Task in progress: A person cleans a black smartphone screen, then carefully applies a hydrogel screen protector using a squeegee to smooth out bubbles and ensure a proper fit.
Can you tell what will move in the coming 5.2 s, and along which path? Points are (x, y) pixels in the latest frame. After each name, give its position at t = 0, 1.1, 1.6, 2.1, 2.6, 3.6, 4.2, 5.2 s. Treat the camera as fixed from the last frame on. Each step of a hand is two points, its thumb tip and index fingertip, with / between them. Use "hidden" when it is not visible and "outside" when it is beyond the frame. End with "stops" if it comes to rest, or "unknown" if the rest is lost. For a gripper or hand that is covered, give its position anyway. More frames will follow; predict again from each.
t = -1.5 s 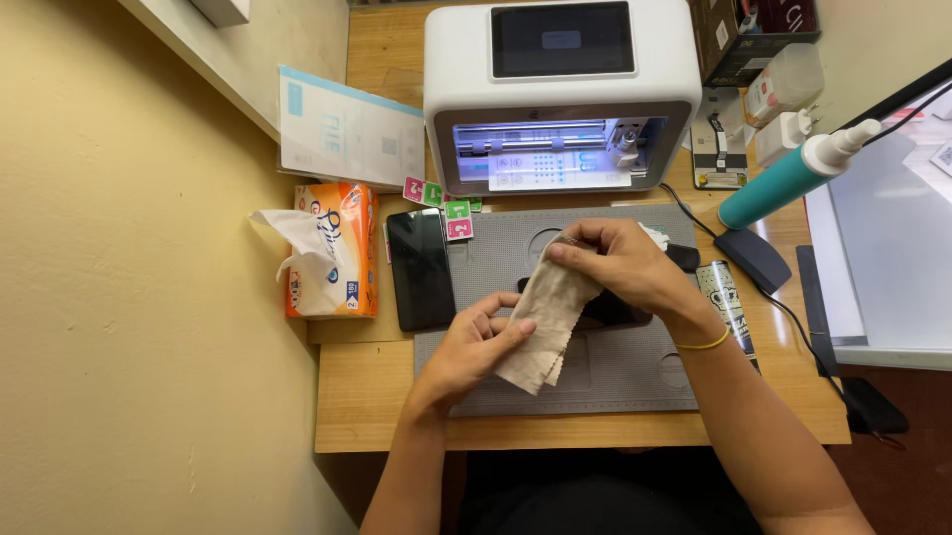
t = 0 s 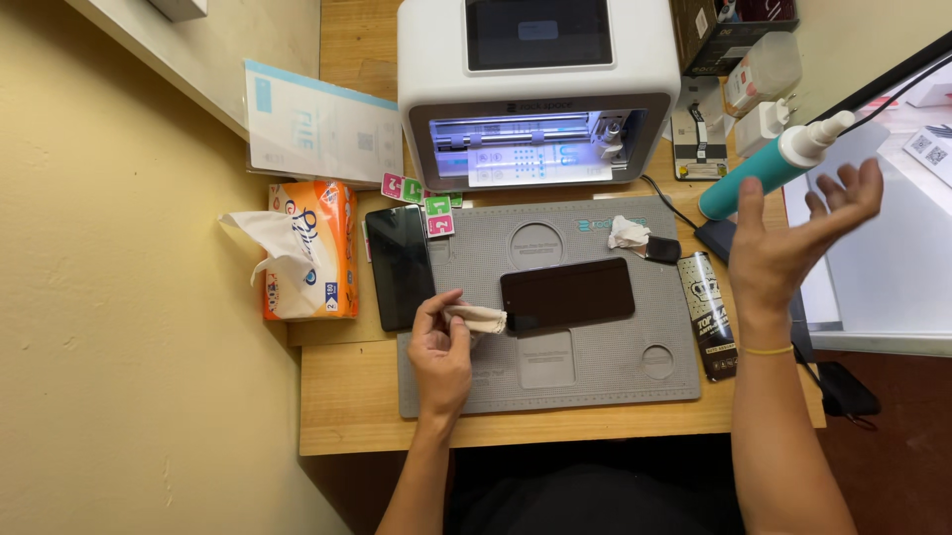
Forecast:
beige cleaning cloth: (476, 318) (481, 237) (478, 239) (497, 236) (521, 234) (615, 281) (550, 299) (618, 258)
teal spray bottle: (766, 169) (606, 308) (601, 298) (749, 159) stops
left hand: (460, 319)/(460, 294) (467, 241)/(463, 203) (458, 242)/(452, 208) (491, 251)/(480, 219) (508, 255)/(505, 229) (529, 316)/(517, 233) (523, 334)/(512, 251) (523, 334)/(502, 244)
right hand: (755, 180)/(865, 161) (598, 324)/(570, 261) (601, 315)/(562, 271) (734, 131)/(790, 107) (674, 228)/(701, 195) (619, 293)/(614, 264) (546, 309)/(546, 304) (620, 261)/(617, 255)

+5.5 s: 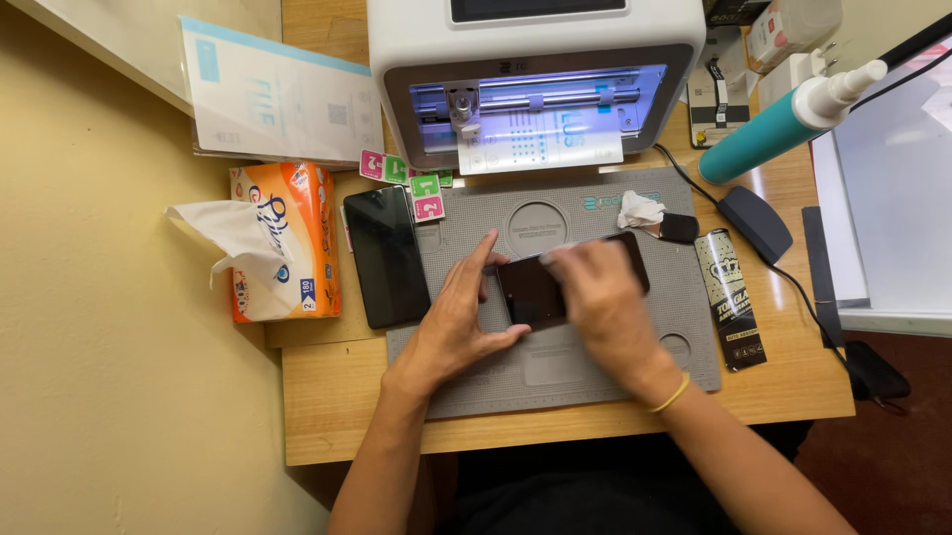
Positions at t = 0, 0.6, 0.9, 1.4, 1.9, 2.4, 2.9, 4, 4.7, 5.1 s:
beige cleaning cloth: (553, 259) (507, 265) (535, 251) (588, 247) (544, 256) (629, 246) (511, 259) (576, 252) (587, 238) (626, 241)
left hand: (524, 333)/(492, 231) (525, 333)/(475, 222) (525, 334)/(466, 223) (521, 340)/(483, 224) (520, 337)/(478, 222) (517, 341)/(486, 226) (475, 300)/(463, 222) (477, 298)/(479, 231) (481, 299)/(489, 234) (479, 297)/(488, 232)
right hand: (554, 265)/(550, 260) (510, 278)/(497, 272) (533, 261)/(528, 255) (588, 253)/(586, 249) (542, 257)/(536, 252) (625, 247)/(625, 243) (507, 270)/(502, 264) (572, 263)/(569, 259) (582, 244)/(581, 241) (625, 243)/(623, 241)

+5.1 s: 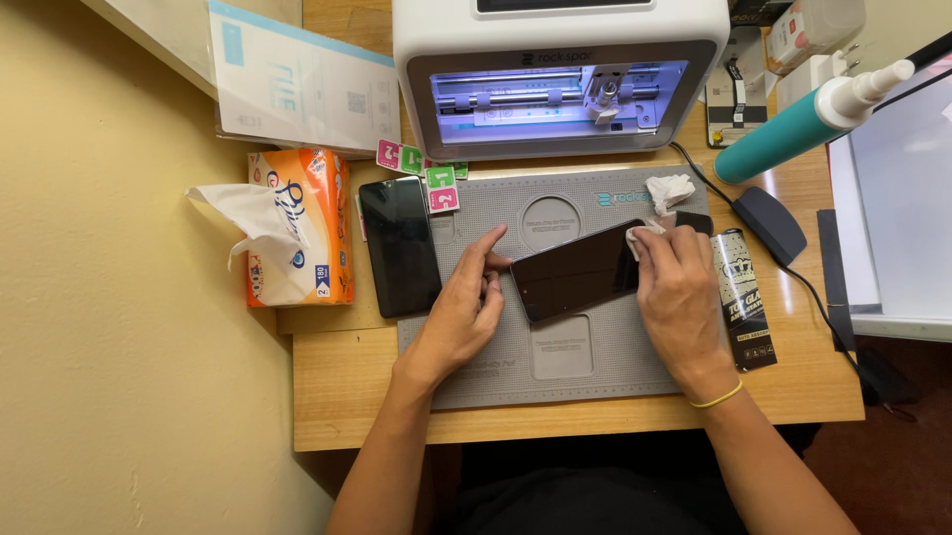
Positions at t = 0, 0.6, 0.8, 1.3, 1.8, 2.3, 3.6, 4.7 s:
beige cleaning cloth: (641, 238) (525, 276) (556, 271) (644, 252) (532, 281) (629, 251) (625, 265) (516, 272)
right hand: (640, 240)/(638, 238) (523, 291)/(518, 281) (550, 286)/(548, 276) (645, 252)/(642, 249) (528, 296)/(522, 286) (629, 255)/(626, 251) (624, 273)/(620, 267) (513, 286)/(506, 279)

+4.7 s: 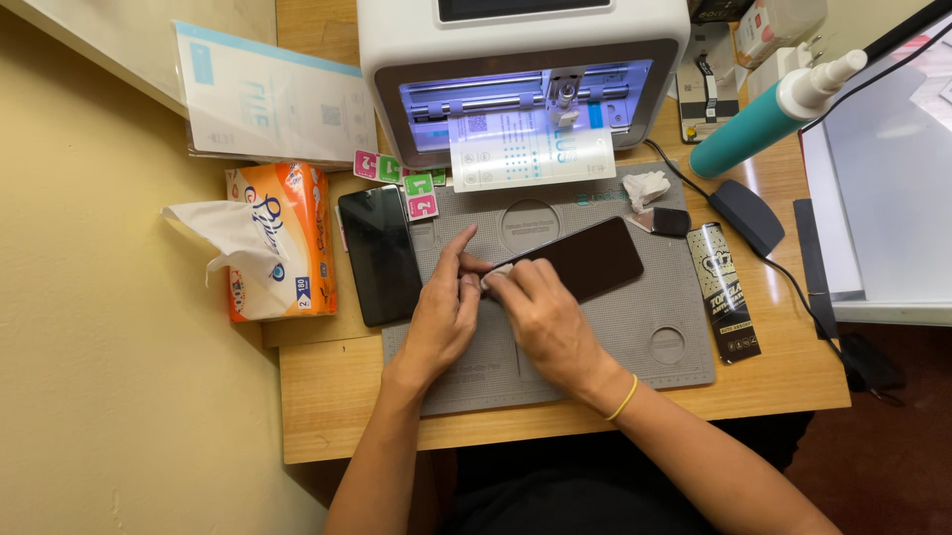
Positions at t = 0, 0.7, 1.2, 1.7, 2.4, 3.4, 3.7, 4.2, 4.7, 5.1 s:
beige cleaning cloth: (497, 275) (547, 242) (523, 251) (618, 236) (509, 291) (541, 281) (509, 306) (632, 254) (586, 287) (521, 311)
left hand: (468, 282)/(475, 226) (464, 282)/(470, 226) (466, 283)/(468, 224) (464, 285)/(470, 226) (464, 284)/(471, 225) (477, 278)/(490, 231) (489, 265)/(511, 255) (487, 261)/(507, 257) (484, 258)/(506, 255) (471, 261)/(496, 260)
right hand: (495, 289)/(488, 282) (540, 251)/(540, 246) (519, 254)/(520, 250) (616, 238)/(616, 236) (508, 304)/(502, 296) (538, 291)/(534, 284) (510, 325)/(499, 314) (631, 257)/(630, 251) (581, 296)/(578, 289) (520, 325)/(512, 314)

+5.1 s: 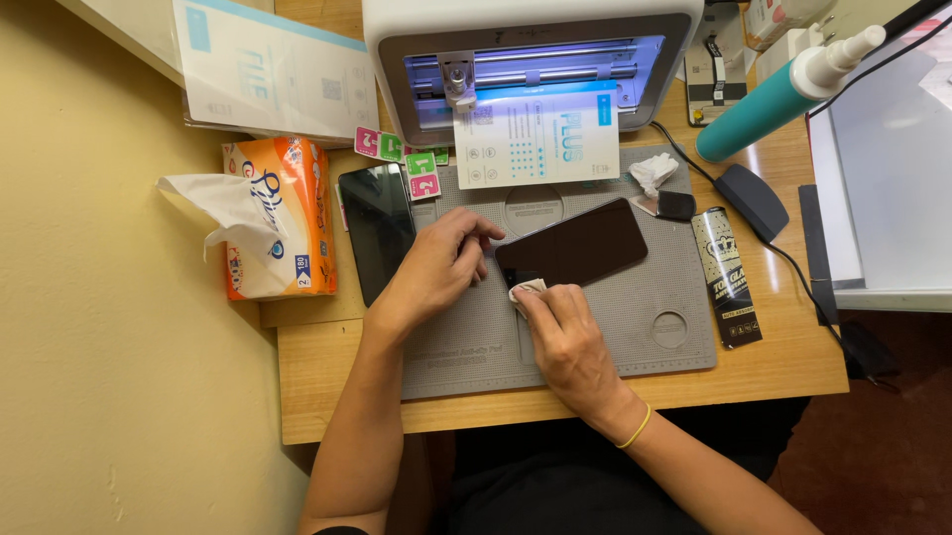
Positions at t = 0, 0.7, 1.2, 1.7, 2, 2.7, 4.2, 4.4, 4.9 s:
beige cleaning cloth: (525, 291) (510, 238) (597, 210) (624, 217) (593, 229) (503, 256) (576, 251) (534, 261) (543, 269)
left hand: (475, 240)/(501, 239) (460, 221)/(485, 216) (463, 224)/(488, 217) (459, 221)/(483, 212) (454, 216)/(478, 210) (439, 205)/(460, 192) (443, 205)/(463, 192) (442, 205)/(462, 192) (425, 201)/(435, 180)
right hand: (523, 305)/(515, 294) (503, 243)/(503, 239) (596, 208)/(597, 203) (626, 218)/(629, 211) (590, 234)/(589, 227) (497, 270)/(493, 262) (571, 260)/(568, 254) (530, 272)/(528, 261) (545, 285)/(536, 273)

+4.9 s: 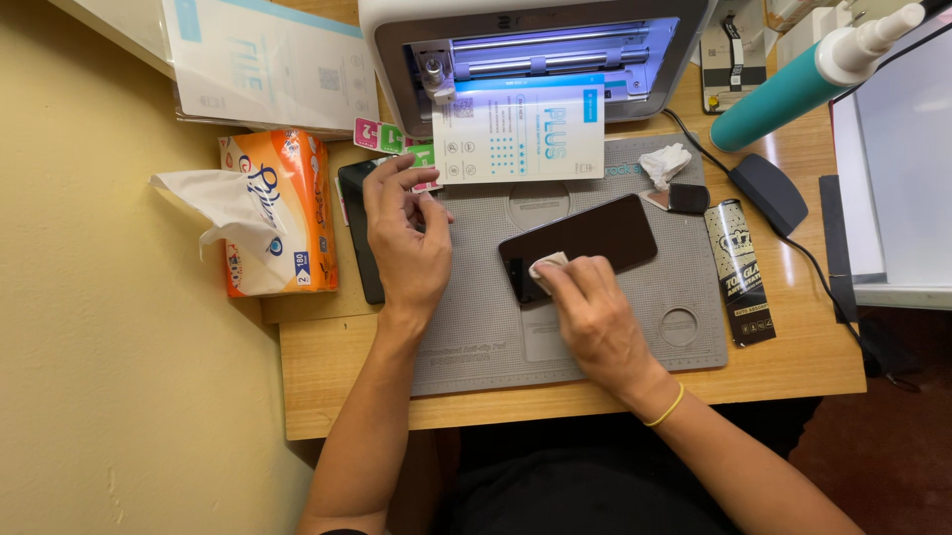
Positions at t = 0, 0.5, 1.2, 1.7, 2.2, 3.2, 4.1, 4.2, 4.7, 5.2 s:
beige cleaning cloth: (546, 266) (645, 230) (642, 250) (601, 265) (553, 282) (450, 368) stops
white and teal PLUS film sheet: (519, 129) (519, 129) (528, 139) (514, 154) (467, 112) (374, 97) (362, 181) (356, 190) (379, 201) (405, 255)
translucent cut screen protector: hidden hidden hidden hidden hidden hidden (419, 120) (428, 135) (505, 130) (491, 178)
left hand: (423, 196)/(433, 175) (426, 186)/(438, 162) (448, 179)/(449, 159) (432, 182)/(420, 167) (374, 169)/(381, 137) (414, 203)/(380, 141) (372, 172)/(384, 170) (360, 175)/(370, 177) (364, 187)/(358, 167) (414, 165)/(428, 157)
right hand: (548, 282)/(539, 269) (646, 231)/(644, 229) (640, 254)/(636, 247) (596, 272)/(591, 263) (550, 294)/(545, 286) (441, 326)/(453, 261) (431, 170)/(426, 172) (435, 161)/(427, 179) (515, 140)/(512, 136) (523, 199)/(491, 195)

